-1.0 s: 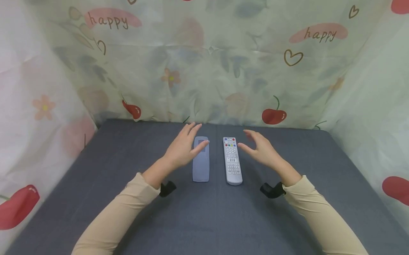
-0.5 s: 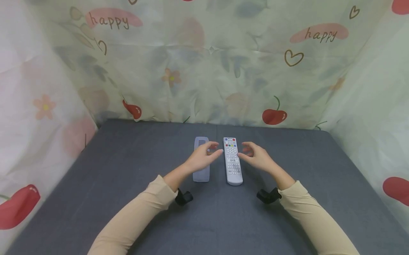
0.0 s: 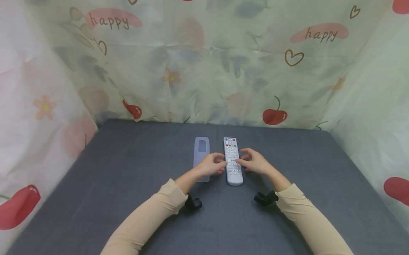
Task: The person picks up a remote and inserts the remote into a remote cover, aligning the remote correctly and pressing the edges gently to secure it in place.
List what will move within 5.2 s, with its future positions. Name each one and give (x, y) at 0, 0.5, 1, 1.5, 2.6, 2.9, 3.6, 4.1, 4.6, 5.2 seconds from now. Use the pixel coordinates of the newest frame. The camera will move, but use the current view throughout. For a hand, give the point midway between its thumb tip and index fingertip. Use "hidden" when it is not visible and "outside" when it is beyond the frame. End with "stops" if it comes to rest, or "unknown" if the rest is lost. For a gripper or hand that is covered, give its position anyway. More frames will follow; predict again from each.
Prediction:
white remote control: (233, 161) (233, 161) (232, 159) (229, 153) (221, 147) (220, 146) (221, 143) (219, 144) (220, 154) (220, 151)
left hand: (225, 158) (227, 164) (226, 163) (223, 157) (214, 147) (212, 145) stops
right hand: (237, 154) (235, 157) (235, 156) (232, 153) (225, 147) (225, 146) (224, 147) (224, 147) (226, 145) (225, 144)

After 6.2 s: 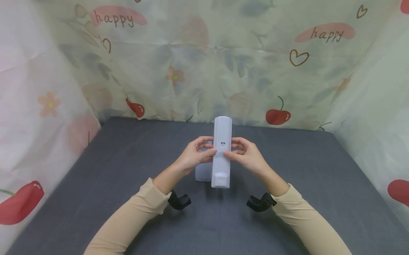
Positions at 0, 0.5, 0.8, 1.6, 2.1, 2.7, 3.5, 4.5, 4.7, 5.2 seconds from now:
white remote control: (222, 152) (224, 152) (225, 153) (225, 154) (225, 154) (226, 151) (231, 142) (245, 122) (246, 122) (250, 121)
translucent silicone remote cover: (204, 164) (204, 164) (204, 164) (204, 159) (204, 160) (209, 153) (214, 155) (218, 163) stops
left hand: (215, 143) (209, 144) (200, 146) (198, 154) (198, 152) (205, 147) (211, 145) (214, 146) stops
right hand: (225, 146) (228, 145) (228, 146) (228, 147) (228, 147) (230, 146) (234, 138) (249, 122) (250, 121) (254, 121)

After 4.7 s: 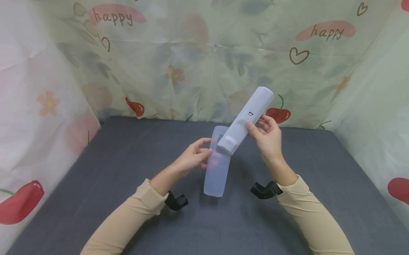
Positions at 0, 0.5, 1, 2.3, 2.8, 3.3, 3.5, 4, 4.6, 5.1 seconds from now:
white remote control: (246, 121) (250, 120) (248, 121) (242, 123) (240, 123) (236, 125) (235, 126) (234, 127) (234, 129) (230, 133)
right hand: (250, 120) (253, 120) (252, 121) (245, 123) (243, 122) (239, 123) (237, 124) (234, 126) (233, 125) (229, 129)

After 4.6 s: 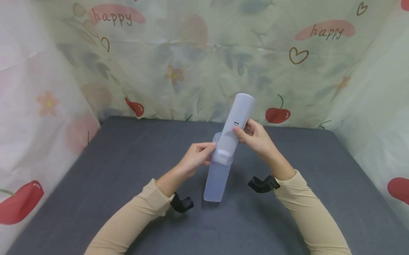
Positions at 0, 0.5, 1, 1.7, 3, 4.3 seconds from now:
white remote control: (234, 129) (229, 133) (228, 133) (219, 127) (219, 126) (223, 132)
right hand: (233, 125) (228, 129) (228, 128) (228, 148) (226, 142) (226, 131)

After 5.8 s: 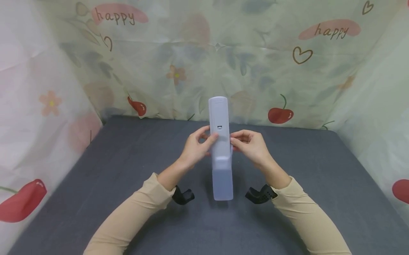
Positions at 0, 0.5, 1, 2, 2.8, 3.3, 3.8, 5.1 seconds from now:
left hand: (216, 131) (218, 133) (217, 133) (216, 134) (215, 131) (217, 132) (215, 131) (212, 140)

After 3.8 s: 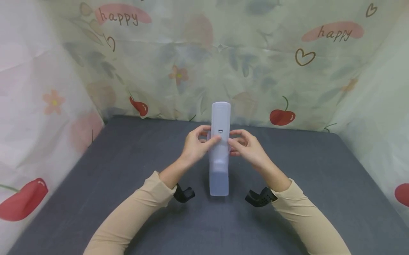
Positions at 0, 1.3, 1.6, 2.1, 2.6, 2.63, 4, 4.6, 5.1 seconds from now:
white remote control: (220, 137) (224, 137) (224, 138) (223, 140) (219, 141) (219, 141) (222, 142) (225, 144) (227, 141)
left hand: (217, 132) (214, 141) (214, 141) (216, 132) (215, 131) (215, 131) (218, 132) (220, 134) (215, 137)

